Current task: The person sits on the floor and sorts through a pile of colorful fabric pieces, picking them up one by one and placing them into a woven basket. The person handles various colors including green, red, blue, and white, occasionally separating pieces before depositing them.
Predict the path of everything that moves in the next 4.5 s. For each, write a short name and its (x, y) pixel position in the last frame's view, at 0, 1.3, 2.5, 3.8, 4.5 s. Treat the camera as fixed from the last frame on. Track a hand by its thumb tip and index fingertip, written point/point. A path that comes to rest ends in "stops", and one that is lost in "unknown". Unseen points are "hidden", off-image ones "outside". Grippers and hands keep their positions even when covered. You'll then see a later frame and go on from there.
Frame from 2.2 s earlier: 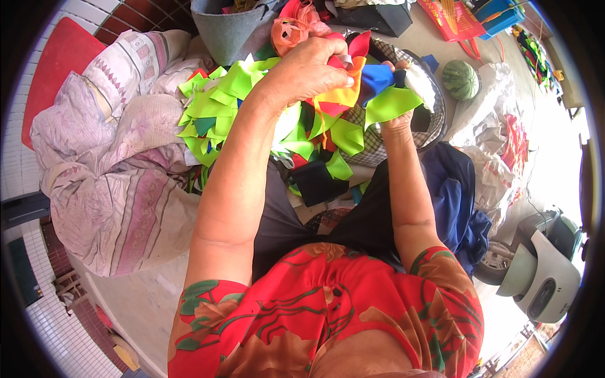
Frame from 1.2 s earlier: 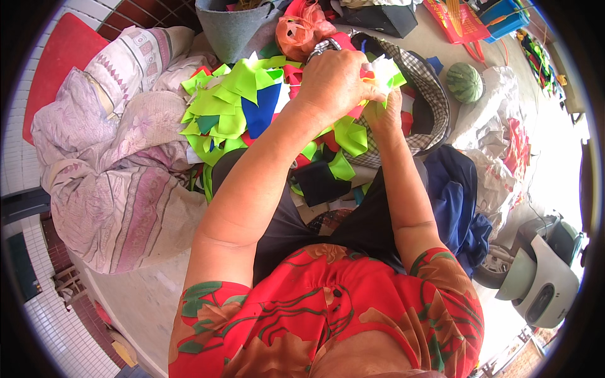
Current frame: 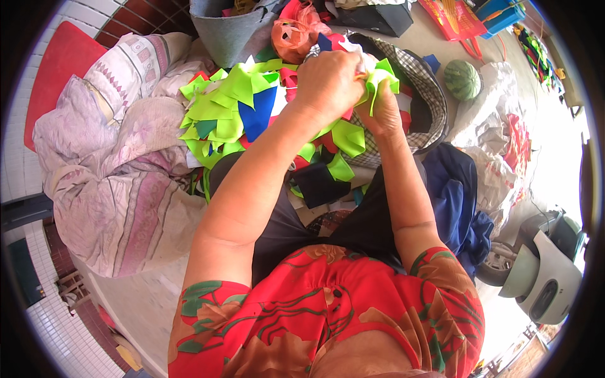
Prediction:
bunch of red, orange and blue fabric scraps: (340, 52) (400, 80) (389, 70) hidden hidden
small bunch of neon green and white fabric scraps: (380, 79) (412, 76) hidden hidden hidden
large bunch of neon green and white fabric scraps: hidden (372, 80) (372, 80) (407, 79) (420, 78)
left hand: (363, 79)/(362, 66) (358, 63)/(358, 47) (355, 86)/(350, 62) (373, 74)/(369, 54) (394, 88)/(397, 56)
right hand: (385, 82)/(365, 60) (400, 81)/(412, 74) (388, 98)/(392, 90) (416, 92)/(418, 84) (421, 91)/(429, 71)

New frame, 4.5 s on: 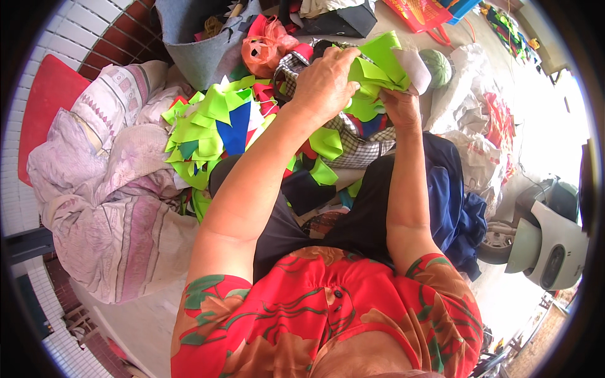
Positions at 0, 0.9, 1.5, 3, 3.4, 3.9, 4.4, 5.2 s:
large bunch of neon green and white fabric scraps: (381, 71) (376, 70) (364, 74) (360, 76) (369, 85) (367, 75) (385, 90) (373, 65)
left hand: (354, 85)/(353, 55) (349, 46)/(346, 50) (351, 41)/(352, 40) (316, 31)/(319, 31) (336, 51)/(336, 57) (301, 28)/(307, 38) (298, 23)/(306, 21) (309, 31)/(311, 34)
right hand: (386, 85)/(391, 64) (389, 81)/(390, 73) (395, 77)/(399, 75) (382, 68)/(365, 61) (381, 82)/(358, 54) (383, 75)/(373, 63) (405, 77)/(394, 69) (385, 67)/(386, 61)

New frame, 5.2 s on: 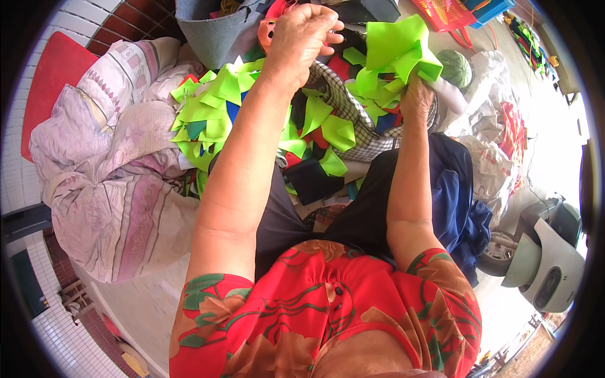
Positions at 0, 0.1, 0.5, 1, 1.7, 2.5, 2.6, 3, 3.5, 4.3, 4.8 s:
large bunch of neon green and white fabric scraps: (399, 59) (399, 62) (371, 99) (371, 99) (371, 99) (371, 99) (371, 99) (371, 99) (371, 99) hidden hidden
bunch of neon green fabric pieces: (337, 132) (337, 132) (337, 132) (337, 132) (337, 132) (329, 139) (328, 143) (312, 145) (322, 141) (340, 114) (334, 98)
large red fabric piece: (320, 138) (320, 138) (320, 138) (320, 138) (320, 138) (320, 138) (320, 138) (320, 138) (320, 118) (339, 71) (339, 47)
left hand: (336, 14)/(338, 18) (328, 9)/(330, 13) outside/(295, 4) outside outside outside/(259, 0) outside/(266, 2) outside/(266, 3) outside/(276, 7) (331, 29)/(323, 35) (339, 44)/(336, 48)
right hand: (411, 62)/(411, 57) (406, 68)/(410, 67) (387, 89)/(388, 96) (322, 111)/(320, 103) (324, 113)/(326, 100) (339, 131)/(334, 127) (337, 134)/(333, 130) (324, 136)/(303, 121) (326, 130)/(316, 116) (359, 86)/(359, 61) (345, 81)/(365, 46)

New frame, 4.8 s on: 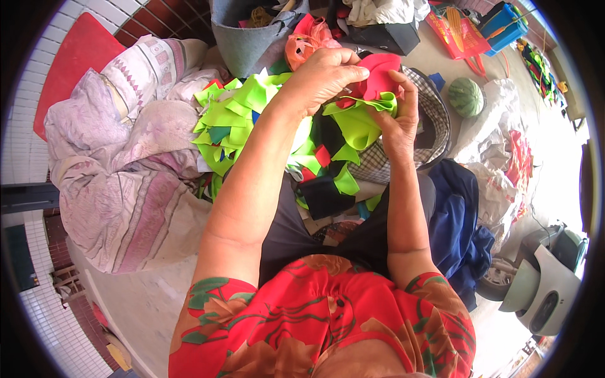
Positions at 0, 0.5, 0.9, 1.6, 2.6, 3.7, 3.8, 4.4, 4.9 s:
bunch of neon green fabric pieces: (361, 120) (377, 116) (392, 133) (357, 123) (397, 116) (370, 130) (370, 130) (382, 125) (387, 127)
large red fabric piece: (376, 76) (372, 63) (368, 70) (368, 70) (350, 68) (379, 93) (371, 100) (376, 108) (369, 106)
left hand: (369, 70)/(365, 73) (333, 38)/(350, 37) (311, 25)/(331, 26) (372, 82)/(365, 69) (309, 38)/(321, 33) (383, 87)/(380, 88) (377, 75)/(375, 76) (349, 45)/(349, 49) (338, 37)/(340, 41)
right hand: (370, 105)/(390, 74) (401, 95)/(402, 80) (406, 98)/(393, 83) (377, 101)/(385, 89) (418, 100)/(413, 88) (372, 103)/(374, 86) (373, 100)/(379, 86) (383, 106)/(385, 99) (337, 153)/(332, 146)

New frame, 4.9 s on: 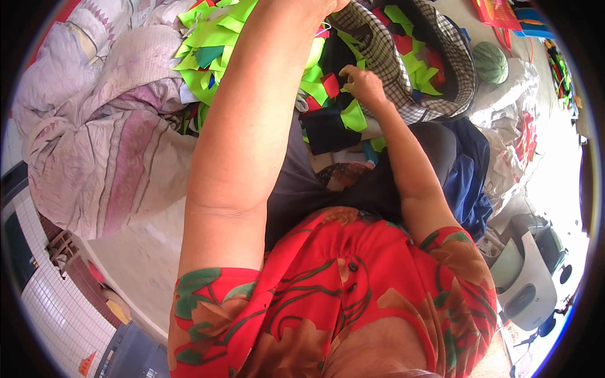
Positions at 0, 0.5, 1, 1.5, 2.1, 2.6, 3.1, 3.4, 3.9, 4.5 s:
dark navy fabric piece: (335, 57) (335, 57) (335, 57) (335, 57) (336, 60) (364, 52) (392, 34) (424, 29) (392, 25) (361, 9)
large neon green fabric piece: (361, 77) (361, 77) (361, 77) (349, 59) (334, 38) (366, 15) outside outside outside outside
left hand: outside outside outside outside outside outside (409, 39)/outside (410, 21)/outside outside outside
right hand: (350, 84)/(345, 76) (351, 109)/(343, 105) (350, 81)/(345, 68) (334, 81)/(342, 39) (336, 75)/(333, 66) (415, 39)/(404, 17) (421, 36)/(420, 14) (436, 36)/(429, 6) (448, 24)/(427, 6) (444, 25)/(421, 11)

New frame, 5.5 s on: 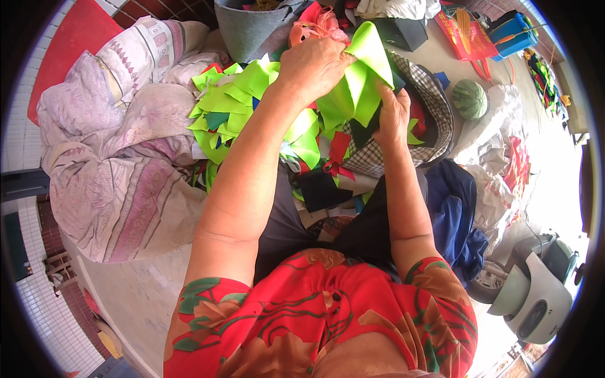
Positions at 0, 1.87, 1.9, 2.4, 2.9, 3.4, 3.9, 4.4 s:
dark navy fabric piece: (371, 121) (389, 110) (389, 111) (371, 72) (391, 102) hidden hidden hidden
large neon green fabric piece: (357, 80) (361, 87) (360, 88) (391, 82) (374, 136) stops
small red fabric strip: (338, 147) (338, 147) (338, 147) (338, 147) (338, 147) (338, 147) (338, 143) (322, 99)
left hand: (353, 56)/(336, 59) (364, 54)/(368, 52) (365, 53)/(369, 52) (352, 27)/(354, 36) (328, 16)/(330, 25) (307, 8)/(313, 17) (284, 3)/(292, 12) (312, 10)/(318, 20)
right hand: (378, 81)/(374, 71) (385, 94)/(381, 70) (387, 93)/(378, 69) (417, 63)/(427, 49) (402, 113)/(407, 107) (338, 142)/(338, 130) (339, 158)/(337, 148) (351, 109)/(348, 87)

